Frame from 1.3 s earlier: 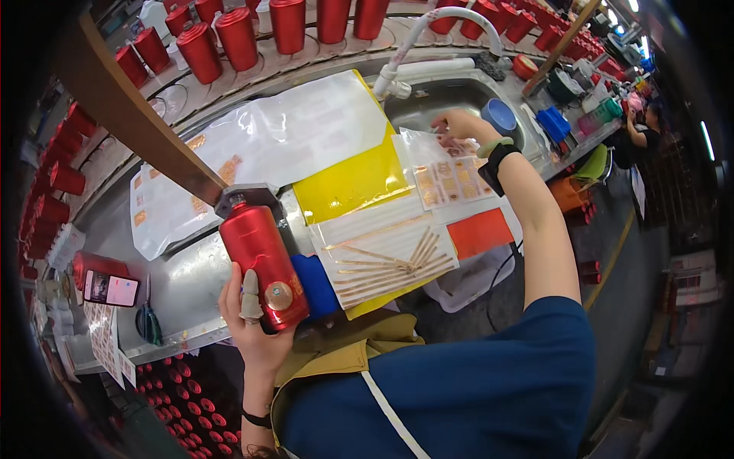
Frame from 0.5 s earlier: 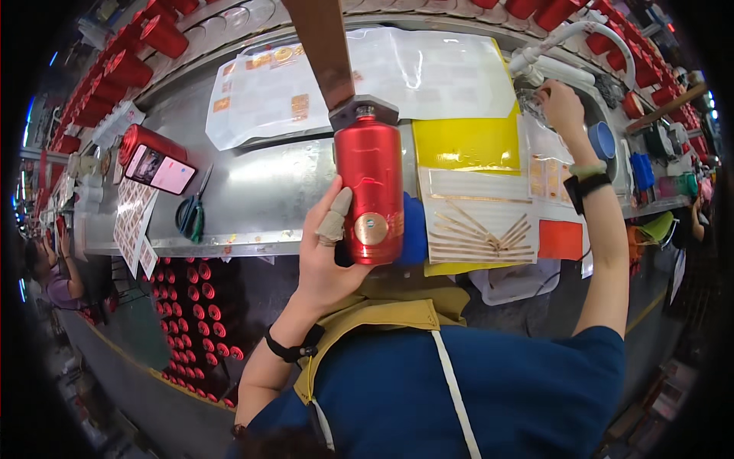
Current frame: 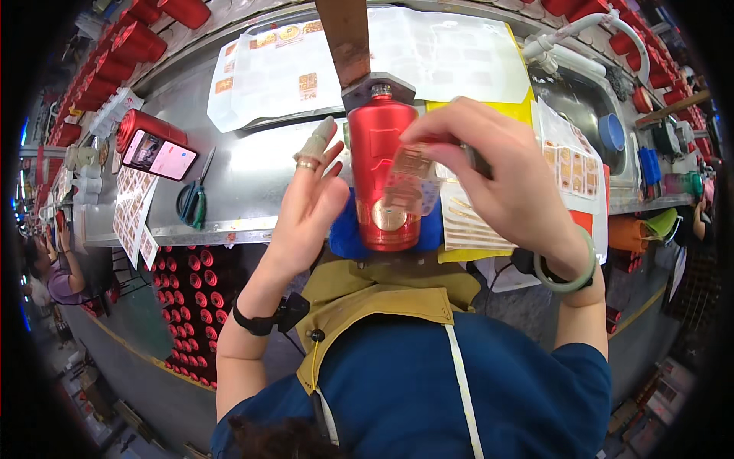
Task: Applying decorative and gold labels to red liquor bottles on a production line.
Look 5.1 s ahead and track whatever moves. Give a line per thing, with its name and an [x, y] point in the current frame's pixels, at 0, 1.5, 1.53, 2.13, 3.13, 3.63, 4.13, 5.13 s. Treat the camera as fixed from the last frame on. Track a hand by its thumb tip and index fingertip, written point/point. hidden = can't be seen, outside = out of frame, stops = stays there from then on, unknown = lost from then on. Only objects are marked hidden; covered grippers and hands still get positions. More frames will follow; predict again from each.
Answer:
gold Chinese-character decal: [408, 180] [388, 161] [388, 161] [391, 163] stops
dark scraper card: [478, 161] [437, 116] [437, 116] [449, 149] [446, 150] [446, 154] [453, 159] [447, 150]
right hand: [436, 146]/[421, 135] [395, 124]/[388, 98] [395, 124]/[388, 98] [411, 127]/[413, 106] [400, 143]/[414, 111] [398, 153]/[415, 112] [418, 137]/[417, 112] [395, 146]/[416, 114]

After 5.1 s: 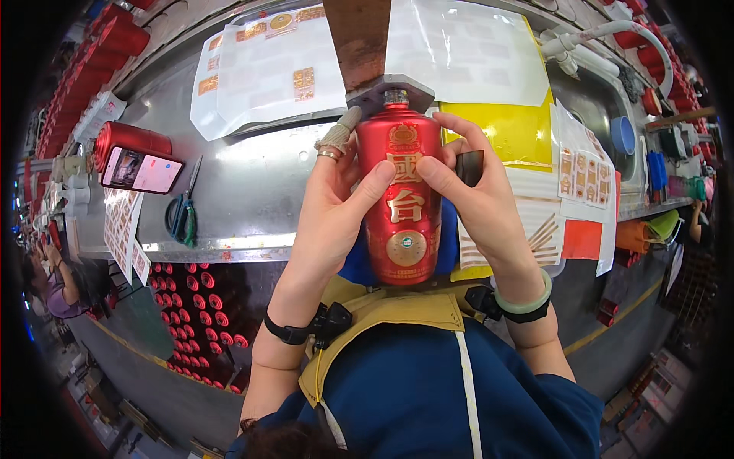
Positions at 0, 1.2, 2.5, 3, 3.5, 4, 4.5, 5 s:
dark scraper card: [469, 169] [468, 165] [479, 148] [463, 182] [468, 181] [463, 174] [461, 203] [459, 222]
left hand: [391, 165]/[362, 115] [393, 158]/[363, 114] [400, 196]/[361, 133] [388, 189]/[360, 134] [395, 194]/[365, 137] [392, 191]/[369, 142] [408, 193]/[372, 133] [410, 197]/[368, 132]
right hand: [412, 167]/[432, 122] [414, 154]/[430, 118] [449, 141]/[448, 109] [419, 189]/[430, 139] [424, 189]/[431, 135] [419, 175]/[428, 134] [452, 193]/[458, 168] [455, 218]/[460, 203]

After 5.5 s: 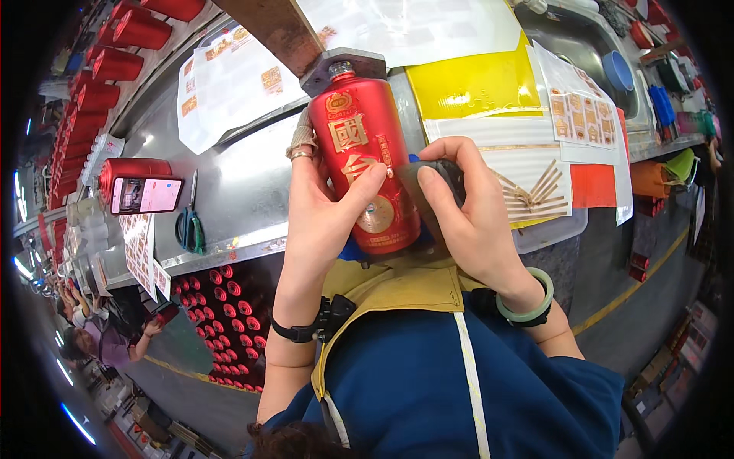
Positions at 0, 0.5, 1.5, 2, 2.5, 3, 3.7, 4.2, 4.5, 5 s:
red liquor bottle: [366, 164] [366, 162] [360, 167] [358, 170] [358, 170] [358, 170] [363, 166] [367, 165] [381, 155] [372, 160]
gold Chinese-character decal: [353, 153] [355, 153] [352, 154] [354, 153] [354, 153] [354, 153] [361, 150] [364, 148] [381, 137] [363, 142]
dark scraper card: [427, 187] [450, 123] [401, 107] [339, 66] [332, 54] [361, 90] [352, 95] [347, 98] [422, 9] [381, 71]
left hand: [383, 163]/[336, 115] [400, 165]/[347, 124] [281, 129]/[343, 114] [87, 124]/[167, 42] [103, 127]/[145, 71] [250, 129]/[281, 108] [275, 139]/[336, 129] [268, 121]/[318, 105] [370, 151]/[357, 101] [393, 286]/[390, 189]
right hand: [428, 173]/[430, 156] [398, 133]/[420, 112] [412, 115]/[380, 76] [363, 85]/[341, 73] [346, 77]/[336, 58] [375, 110]/[353, 104] [347, 173]/[327, 163] [368, 112]/[349, 106] [428, 10]/outside [400, 75]/[370, 66]

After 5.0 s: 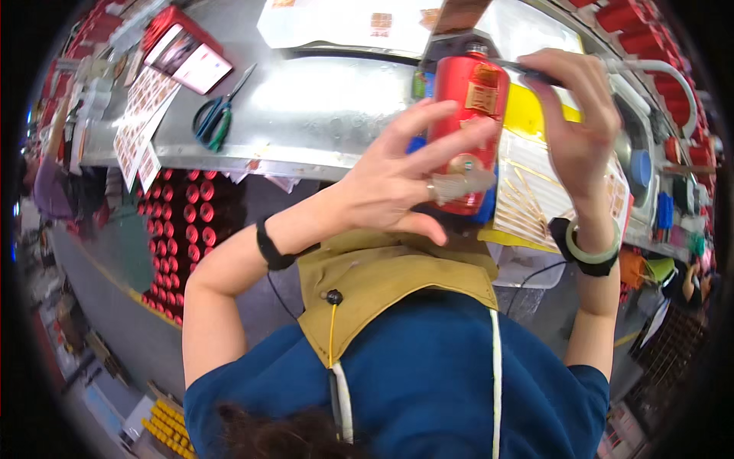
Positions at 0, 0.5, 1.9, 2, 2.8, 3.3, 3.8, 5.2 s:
gold Chinese-character decal: [479, 112] [483, 116] [483, 116] [483, 116] [483, 116] [471, 117] [464, 114] [471, 121]
dark scraper card: [530, 72] [521, 54] [499, 142] [511, 121] [449, 186] [528, 149] [524, 156] hidden
left hand: [446, 248]/[472, 162] [331, 53]/outside unknown
right hand: [536, 84]/[530, 65] [518, 68]/[526, 51] [505, 147]/[506, 133] [513, 131]/[515, 116] [483, 181]/[480, 169] [535, 138]/[539, 130] [536, 147]/[536, 136] [482, 191]/[467, 180]

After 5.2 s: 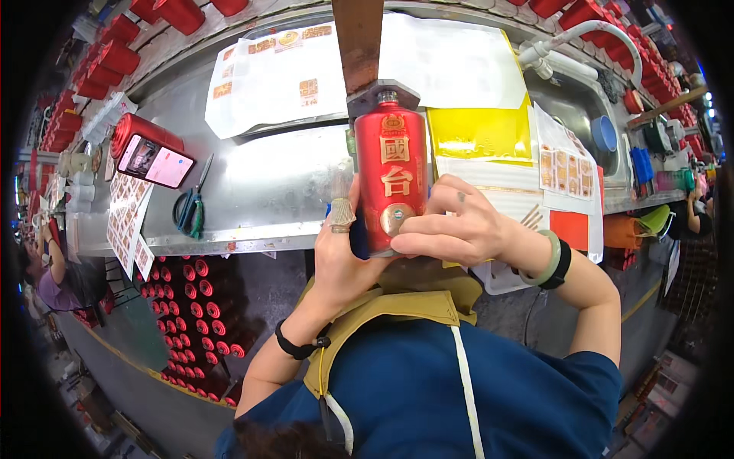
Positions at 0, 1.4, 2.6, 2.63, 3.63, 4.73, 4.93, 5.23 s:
gold Chinese-character decal: [396, 164] [419, 157] hidden hidden hidden [420, 157] [421, 157] [412, 153]
dark scraper card: hidden [483, 168] [466, 260] [461, 259] [466, 239] stops
thin gold strip decal: hidden [470, 191] [406, 254] [404, 254] [417, 240] [406, 244] [413, 242] [407, 243]
left hand: [400, 239]/[353, 174] [393, 243]/[346, 187] [387, 248]/[357, 188] [382, 250]/[356, 191] [395, 243]/[362, 192] [381, 241]/[385, 234] [382, 242]/[395, 240] [377, 242]/[384, 237]
right hand: [419, 226]/[398, 223] [469, 178]/[482, 176] [441, 250]/[441, 248] [437, 251]/[437, 248] [433, 236]/[439, 237] stops

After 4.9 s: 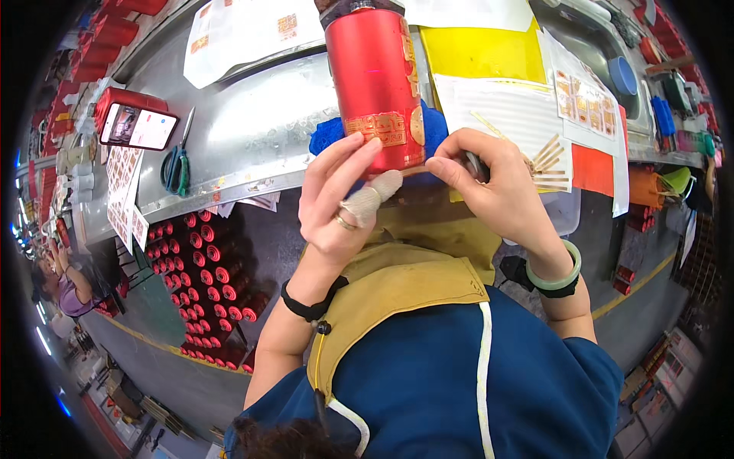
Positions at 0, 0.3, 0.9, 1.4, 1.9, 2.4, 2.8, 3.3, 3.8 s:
gold Chinese-character decal: [411, 65] [400, 63] [374, 66] [350, 72] hidden hidden hidden hidden hidden
thin gold strip decal: [411, 170] [404, 172] [406, 171] [406, 171] [401, 173] [398, 174] [404, 172] [402, 173] [379, 177]
left hand: [375, 173]/[388, 167] [369, 173]/[374, 164] [378, 175]/[381, 162] [378, 173]/[376, 160] [374, 176]/[362, 159] [372, 170]/[356, 150] [382, 172]/[368, 149] [378, 169]/[356, 142] [379, 171]/[394, 163]
right hand: [433, 164]/[446, 166] [430, 165]/[443, 168] [430, 162]/[443, 165] [429, 163]/[441, 166] [428, 163]/[438, 167] [425, 164]/[438, 169] [425, 166]/[437, 169] [422, 166]/[435, 169] [418, 169]/[434, 169]

